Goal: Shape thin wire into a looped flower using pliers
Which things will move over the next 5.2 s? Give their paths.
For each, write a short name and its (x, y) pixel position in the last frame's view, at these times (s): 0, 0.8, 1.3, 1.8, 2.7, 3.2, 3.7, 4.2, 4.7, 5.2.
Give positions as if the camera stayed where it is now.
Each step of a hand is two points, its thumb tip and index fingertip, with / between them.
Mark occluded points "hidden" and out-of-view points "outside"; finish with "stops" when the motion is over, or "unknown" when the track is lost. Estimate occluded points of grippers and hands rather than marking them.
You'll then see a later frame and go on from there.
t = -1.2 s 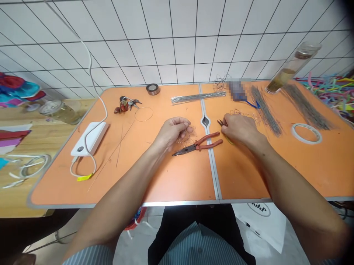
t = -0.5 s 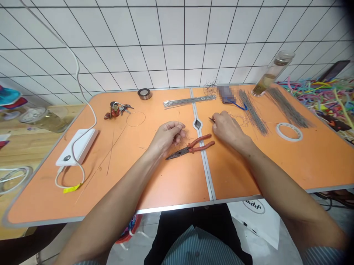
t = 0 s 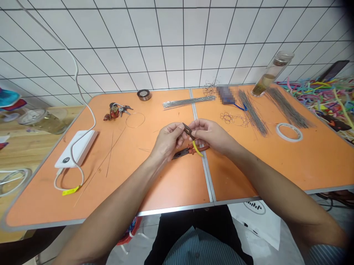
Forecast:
small yellow-handled pliers: (193, 140) (198, 125) (198, 127) (198, 127) (198, 127) (197, 128) (197, 128) (195, 129) (194, 133) (198, 133)
left hand: (187, 122)/(185, 135) (179, 123)/(180, 123) (181, 122)/(181, 122) (182, 120)/(182, 121) (182, 121)/(183, 124) (183, 121)/(183, 125) stops
right hand: (188, 136)/(190, 130) (192, 124)/(196, 135) (193, 127)/(195, 131) (194, 127)/(195, 129) (193, 128)/(197, 132) (194, 128)/(196, 135) (193, 129)/(198, 137) (188, 129)/(195, 141) (188, 126)/(193, 142) (191, 124)/(194, 138)

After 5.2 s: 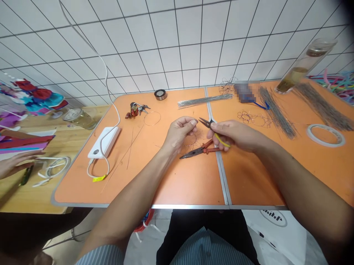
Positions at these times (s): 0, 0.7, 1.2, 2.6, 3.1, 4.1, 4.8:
small yellow-handled pliers: (216, 132) (230, 127) (239, 124) stops
thin looped wire flower: (192, 138) (194, 139) (199, 140) (190, 135) (193, 131) (196, 134) (196, 133)
left hand: (199, 121)/(196, 124) (194, 118)/(189, 120) (204, 124)/(199, 126) (183, 126)/(179, 124) (188, 121)/(185, 121) (194, 123)/(194, 122) (195, 123)/(194, 122)
right hand: (208, 123)/(210, 137) (215, 123)/(213, 125) (200, 135)/(202, 134) (199, 128)/(200, 129) (205, 126)/(206, 128) (211, 128)/(208, 131) (211, 128)/(210, 134)

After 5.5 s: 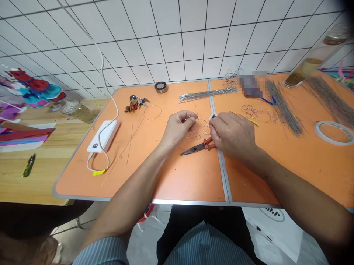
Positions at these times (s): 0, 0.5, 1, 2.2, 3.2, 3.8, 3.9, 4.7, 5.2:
red-handled long-nose pliers: (205, 146) (205, 146) (205, 146) (205, 146) (205, 146) (205, 145) (206, 143) (208, 125) (209, 121)
thin looped wire flower: (199, 129) (201, 129) (202, 131) (210, 140) (196, 129) (190, 121) (190, 120) (184, 113) (188, 113)
left hand: (196, 119)/(197, 118) (199, 120)/(199, 121) (198, 116)/(196, 119) (213, 125)/(208, 131) (191, 112)/(187, 115) (181, 106)/(179, 109) (179, 104)/(177, 108) (168, 97)/(166, 101) (173, 100)/(170, 103)
right hand: (215, 124)/(214, 129) (221, 118)/(219, 125) (220, 115)/(216, 102) (209, 117)/(209, 120) (221, 123)/(218, 122) (211, 144)/(209, 144) (212, 142)/(211, 142) (213, 127)/(209, 129) (215, 124)/(210, 117)

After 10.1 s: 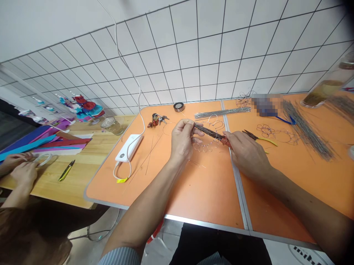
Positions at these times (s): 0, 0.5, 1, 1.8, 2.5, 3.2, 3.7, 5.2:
red-handled long-nose pliers: (223, 139) (224, 139) (224, 140) (222, 141) (223, 140) (222, 146) (219, 157) (219, 157)
thin looped wire flower: (208, 134) (208, 134) (209, 134) (207, 135) (208, 134) (198, 132) (218, 158) (224, 156)
left hand: (196, 120)/(193, 125) (196, 119)/(193, 125) (195, 119)/(193, 126) (195, 119)/(193, 125) (195, 120)/(193, 125) (186, 118)/(184, 121) (217, 136)/(212, 141) (225, 147)/(225, 146)
right hand: (233, 141)/(224, 135) (232, 141)/(226, 132) (234, 141)/(226, 132) (231, 145)/(220, 138) (233, 143)/(224, 134) (227, 148)/(224, 147) (230, 142)/(225, 141) (232, 138)/(227, 141)

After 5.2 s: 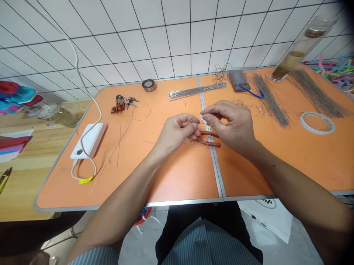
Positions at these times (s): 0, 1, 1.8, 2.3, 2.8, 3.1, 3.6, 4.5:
thin looped wire flower: (199, 135) (199, 138) (199, 139) (199, 140) (198, 143) (199, 147) (200, 150) (173, 119)
left hand: (200, 125)/(200, 124) (201, 129)/(201, 126) (200, 131)/(200, 129) (205, 123)/(201, 130) (207, 126)/(200, 131) (207, 129)/(201, 133) (208, 130)/(200, 134) (159, 93)/(155, 101)
right hand: (205, 114)/(201, 118) (205, 114)/(203, 115) (204, 113)/(206, 114) (206, 113)/(206, 114) (202, 121)/(200, 121) (201, 120)/(200, 119) (198, 119)/(198, 121) (202, 135)/(203, 133)

